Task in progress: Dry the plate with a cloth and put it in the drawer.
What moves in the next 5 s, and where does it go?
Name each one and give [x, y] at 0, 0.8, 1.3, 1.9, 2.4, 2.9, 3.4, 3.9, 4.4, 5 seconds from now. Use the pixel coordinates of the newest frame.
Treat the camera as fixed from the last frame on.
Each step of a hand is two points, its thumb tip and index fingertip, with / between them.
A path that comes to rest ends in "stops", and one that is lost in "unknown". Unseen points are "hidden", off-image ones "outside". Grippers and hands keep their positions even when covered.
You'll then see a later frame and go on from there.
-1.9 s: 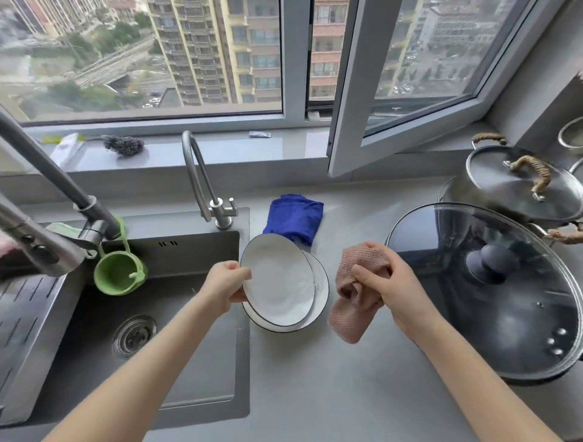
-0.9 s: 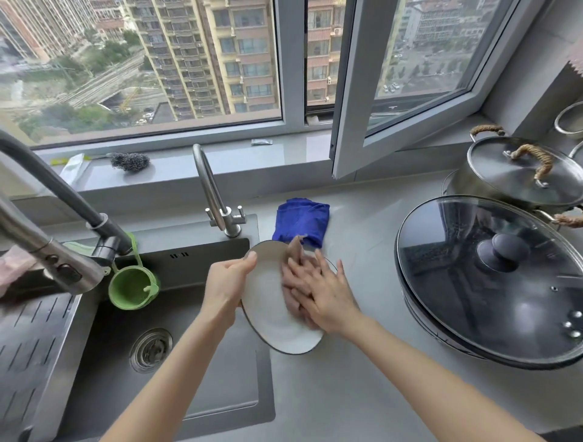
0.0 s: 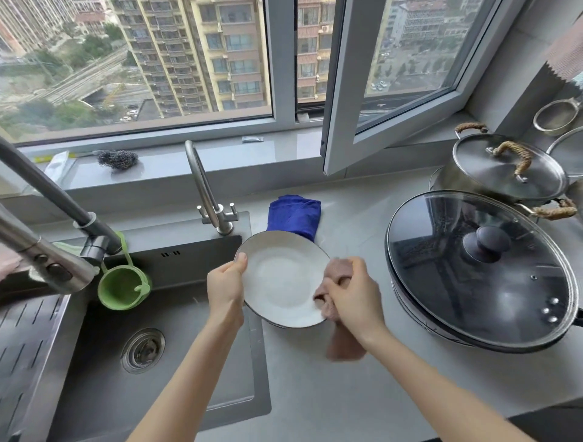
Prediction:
white plate with dark rim: [284, 279] [296, 294] [300, 308] [290, 277] [296, 294] [286, 261] [305, 305] [335, 266] [362, 349] outside
dusty pink dish cloth: [340, 305] [299, 307] [259, 303] [327, 262] [316, 238] [329, 281] [325, 248] [375, 271] [399, 300] outside
left hand: [245, 252]/[250, 263] [266, 243]/[277, 260] [270, 249]/[284, 258] [250, 249]/[265, 249] [266, 231]/[264, 253] [243, 270]/[248, 263] [293, 243]/[280, 258] [302, 247]/[312, 245] [316, 274]/[313, 297] [352, 376]/[362, 412]
right hand: [329, 280]/[340, 266] [264, 323]/[254, 279] [244, 326]/[256, 272] [312, 268]/[305, 250] [314, 257]/[305, 238] [300, 281]/[302, 272] [330, 271]/[309, 247] [354, 282]/[355, 270] [381, 310]/[366, 306] outside

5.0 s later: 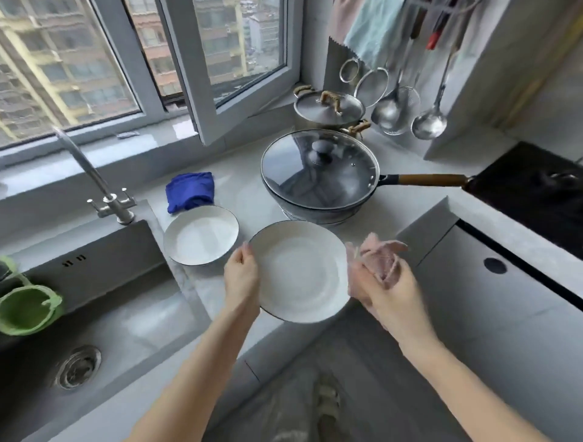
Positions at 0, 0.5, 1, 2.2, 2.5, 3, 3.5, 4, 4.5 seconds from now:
white plate with dark rim: [299, 272] [475, 393] outside outside hidden outside outside outside outside
dusty pink dish cloth: [375, 264] outside outside hidden hidden outside outside outside outside
left hand: [246, 241]/[256, 255] [441, 299]/[449, 322] outside outside outside outside outside outside outside
right hand: [342, 261]/[360, 263] outside/[484, 434] outside unknown

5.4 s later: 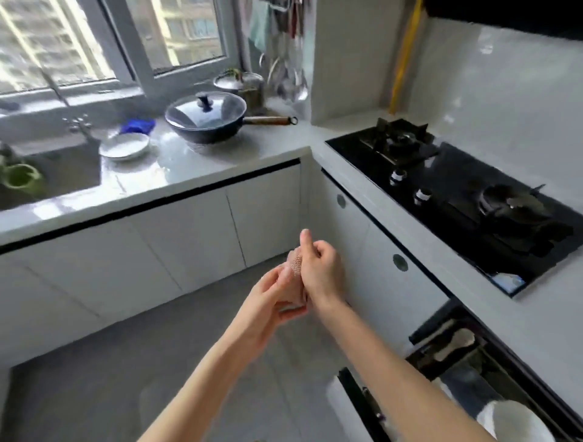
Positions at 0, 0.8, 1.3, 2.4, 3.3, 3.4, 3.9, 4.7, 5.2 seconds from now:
white plate with dark rim: [125, 146] [125, 146] [119, 139] [28, 143] [30, 137] [35, 140] [34, 137] [45, 143] [38, 143]
dusty pink dish cloth: [294, 273] [108, 159] [133, 122] [85, 119] [62, 148] [43, 137] [71, 149] [82, 144] [72, 137]
left hand: [297, 267]/[309, 269] [89, 153]/[100, 159] [113, 154]/[114, 159] [18, 148]/[19, 144] [20, 126]/[24, 141] [25, 130]/[32, 142] [16, 126]/[9, 132] [23, 130]/[24, 140] [24, 128]/[34, 131]
right hand: [303, 227]/[298, 258] [104, 164]/[105, 152] [132, 120]/[133, 114] [83, 120]/[85, 112] [54, 154]/[57, 153] [38, 150]/[34, 139] [59, 148]/[63, 148] [68, 145]/[71, 146] [65, 143]/[66, 137]

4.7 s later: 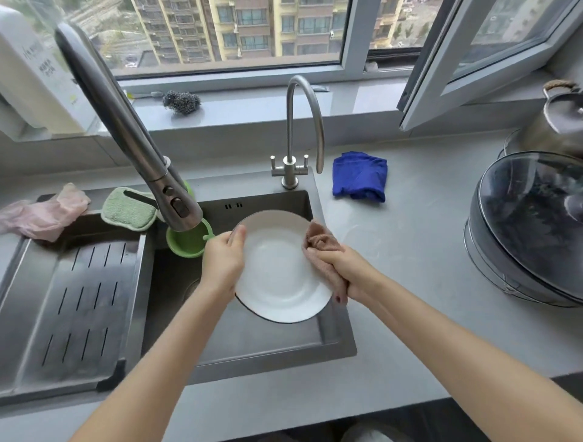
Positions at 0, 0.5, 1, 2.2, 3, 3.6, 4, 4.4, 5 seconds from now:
white plate with dark rim: [281, 266] [275, 277] [270, 261] [281, 278] [293, 294] [279, 230] [296, 265] [295, 275] [303, 272]
dusty pink dish cloth: [324, 255] [320, 250] [323, 245] [333, 242] [338, 250] [349, 245] [308, 254] [309, 299] [348, 250]
left hand: [241, 223]/[242, 246] [249, 226]/[262, 231] [227, 230]/[243, 239] [249, 208]/[238, 238] [279, 231]/[283, 245] [233, 201]/[248, 207] [248, 203]/[274, 217] [258, 209]/[269, 232] [265, 203]/[267, 232]
right hand: [303, 255]/[301, 247] [307, 261]/[307, 246] [309, 241]/[340, 238] [306, 245]/[287, 218] [326, 259]/[301, 227] [326, 233]/[355, 230] [303, 248]/[312, 197] [318, 301]/[307, 281] [332, 213]/[326, 221]

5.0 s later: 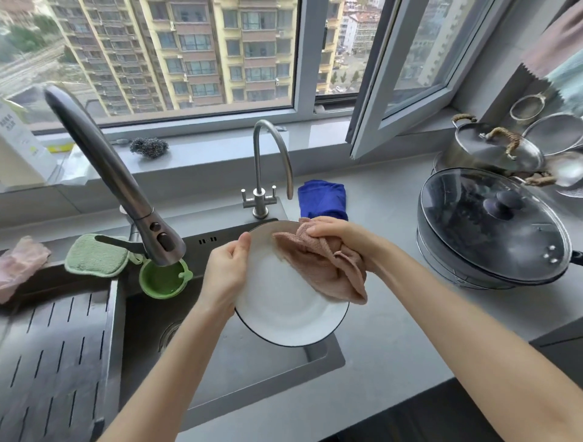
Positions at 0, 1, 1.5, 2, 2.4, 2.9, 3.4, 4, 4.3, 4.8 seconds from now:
white plate with dark rim: [290, 284] outside outside hidden hidden hidden hidden hidden hidden hidden
dusty pink dish cloth: [325, 262] outside outside hidden hidden hidden hidden hidden hidden hidden
left hand: [246, 229]/[251, 255] [518, 347]/[494, 361] outside outside unknown
right hand: [307, 231]/[303, 238] outside outside unknown

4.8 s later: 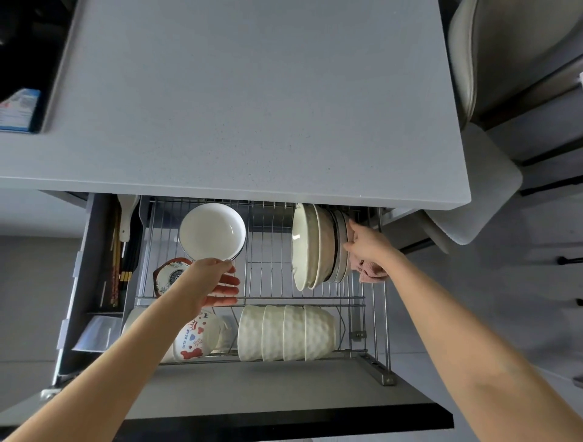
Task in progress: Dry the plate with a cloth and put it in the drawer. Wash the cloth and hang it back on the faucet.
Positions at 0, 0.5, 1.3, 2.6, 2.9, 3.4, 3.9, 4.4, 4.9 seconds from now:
dusty pink dish cloth: [367, 264] [262, 250] outside hidden hidden hidden hidden hidden hidden
left hand: [231, 266]/[236, 275] [234, 281]/[230, 247] outside unknown
right hand: [343, 243]/[350, 216] [242, 225]/[255, 196] outside unknown

